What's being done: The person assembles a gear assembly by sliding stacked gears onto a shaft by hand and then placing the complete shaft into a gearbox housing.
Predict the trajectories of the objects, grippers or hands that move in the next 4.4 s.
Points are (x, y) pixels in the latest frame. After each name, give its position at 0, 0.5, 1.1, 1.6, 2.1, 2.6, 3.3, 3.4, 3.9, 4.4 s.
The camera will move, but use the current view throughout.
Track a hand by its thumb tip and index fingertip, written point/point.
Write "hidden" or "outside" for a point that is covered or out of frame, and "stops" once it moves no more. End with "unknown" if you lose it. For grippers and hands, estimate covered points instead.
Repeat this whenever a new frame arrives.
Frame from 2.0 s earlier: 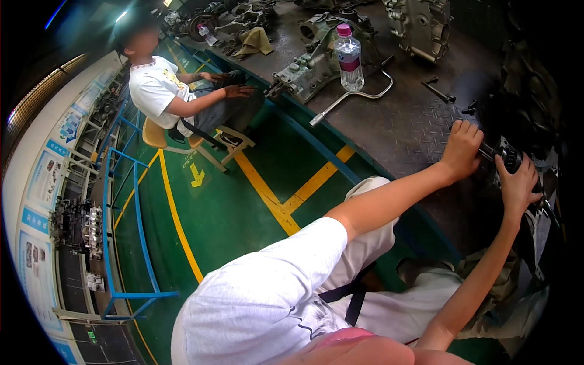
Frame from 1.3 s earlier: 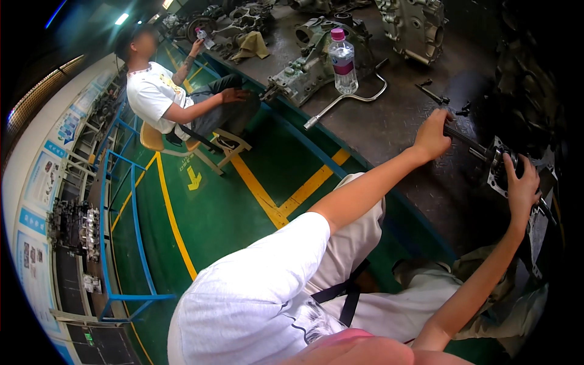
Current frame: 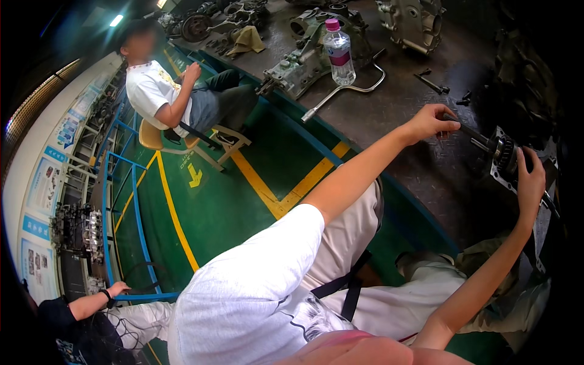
left hand: (457, 126)/(455, 122) (458, 126)/(455, 123) (458, 126)/(454, 124) (466, 130)/(459, 122) (469, 120)/(460, 127) (463, 128)/(459, 123) (469, 124)/(457, 128) (468, 129)/(455, 133) (470, 126)/(464, 121) (471, 124)/(460, 128)
right hand: (522, 150)/(528, 148) (518, 149)/(527, 148) (517, 149)/(526, 146) (516, 149)/(525, 145) (514, 146)/(522, 142) (512, 142)/(517, 141) (511, 147)/(519, 145) (512, 149)/(520, 145) (519, 145)/(519, 141) (509, 146)/(518, 141)

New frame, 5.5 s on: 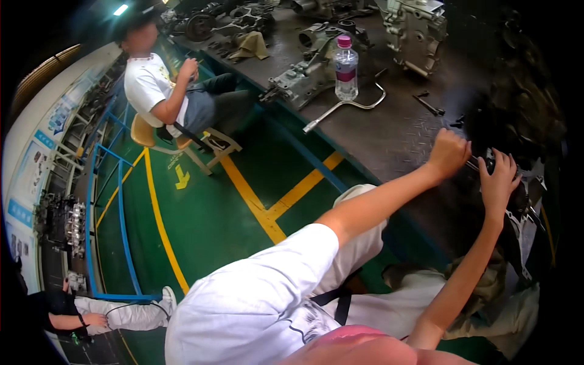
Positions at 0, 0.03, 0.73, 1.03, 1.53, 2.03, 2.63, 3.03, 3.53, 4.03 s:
steel shaft with stacked gears: (495, 173) (492, 171) (490, 172) (494, 176) (492, 175) (492, 174) (499, 180) (503, 188) (495, 180) (499, 184)
right hand: (482, 160)/(495, 149) (481, 158)/(493, 147) (488, 140)/(494, 133) (489, 153)/(495, 150) (489, 152)/(494, 152) (488, 150)/(492, 153) (519, 161)/(519, 164) (514, 184)/(516, 181) (509, 180)/(515, 176) (506, 184)/(512, 183)

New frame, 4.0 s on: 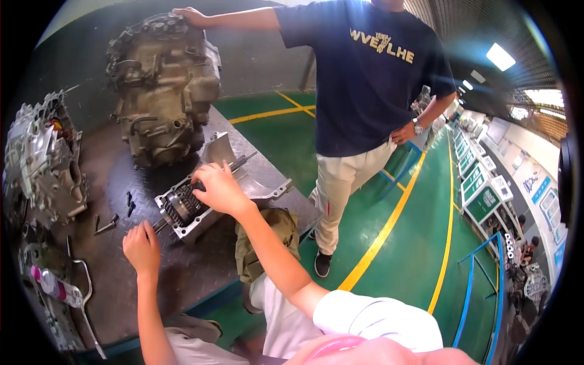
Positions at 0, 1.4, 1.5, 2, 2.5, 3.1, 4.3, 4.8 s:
left hand: (145, 224)/(145, 232) (144, 226)/(144, 235) (143, 226)/(143, 236) (149, 226)/(146, 230) (127, 234)/(129, 237) (139, 236)/(142, 241) (126, 234)/(132, 243) (116, 241)/(121, 237)
right hand: (193, 191)/(196, 183) (185, 197)/(192, 185) (185, 196)/(192, 186) (215, 153)/(220, 150) (244, 142)/(251, 135) (258, 144)/(256, 148) (252, 149)/(245, 148) (237, 153)/(236, 156)

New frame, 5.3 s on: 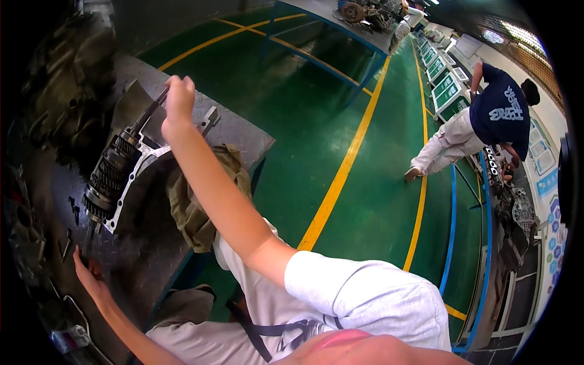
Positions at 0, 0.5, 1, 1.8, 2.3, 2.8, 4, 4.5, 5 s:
steel shaft with stacked gears: (111, 176) (111, 176) (108, 178) (107, 175) (102, 179) (98, 179) (104, 177) (92, 195) (105, 182)
left hand: (75, 251)/(80, 247) (75, 252)/(80, 246) (71, 263)/(78, 269) (77, 262)/(72, 267) (76, 285)/(79, 281) (83, 283)/(80, 276) (88, 224)/(72, 214) (81, 236)/(71, 223) (102, 220)/(85, 208)
right hand: (167, 83)/(177, 79) (157, 82)/(171, 76) (150, 88)/(164, 80) (135, 110)/(150, 93) (108, 125)/(119, 109) (80, 203)/(80, 177) (91, 216)/(89, 198) (90, 214)/(92, 201) (102, 174)/(98, 156)

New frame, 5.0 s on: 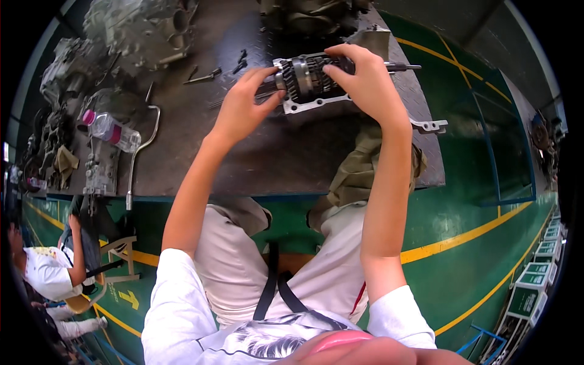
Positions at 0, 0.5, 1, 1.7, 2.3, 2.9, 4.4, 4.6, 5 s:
steel shaft with stacked gears: (321, 75) (310, 76) (311, 73) (307, 68) stops
left hand: (283, 94)/(275, 70) (292, 92)/(281, 74) (301, 91)/(284, 69) (300, 93)/(276, 86) (299, 95)/(274, 89) (296, 91)/(272, 94) (301, 90)/(275, 94) (294, 78)/(274, 94) (298, 87)/(274, 94)
right hand: (330, 67)/(335, 52) (291, 66)/(294, 52) (304, 61)/(301, 49) (304, 59)/(306, 45) (304, 64)/(307, 46) (301, 62)/(305, 46) (317, 60)/(298, 53) (315, 61)/(297, 52) (301, 60)/(301, 48)

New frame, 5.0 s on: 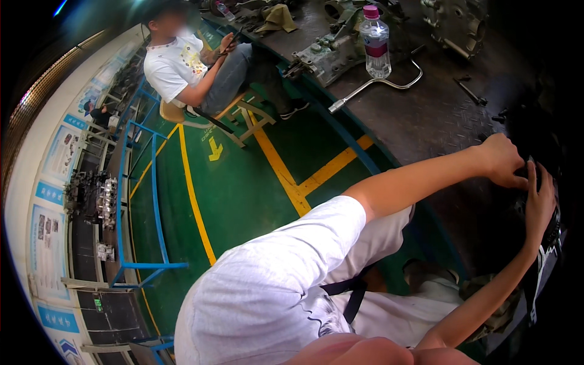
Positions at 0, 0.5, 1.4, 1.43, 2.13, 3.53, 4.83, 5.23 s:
steel shaft with stacked gears: (537, 183) (540, 188) (537, 186) (537, 186) (537, 185) (535, 183) (537, 184) (545, 202)
right hand: (536, 173)/(541, 163) (542, 177)/(545, 168) (539, 176)/(543, 166) (539, 175)/(543, 166) (539, 175)/(543, 166) (537, 174)/(541, 165) (538, 175)/(542, 167) (544, 186)/(548, 179)

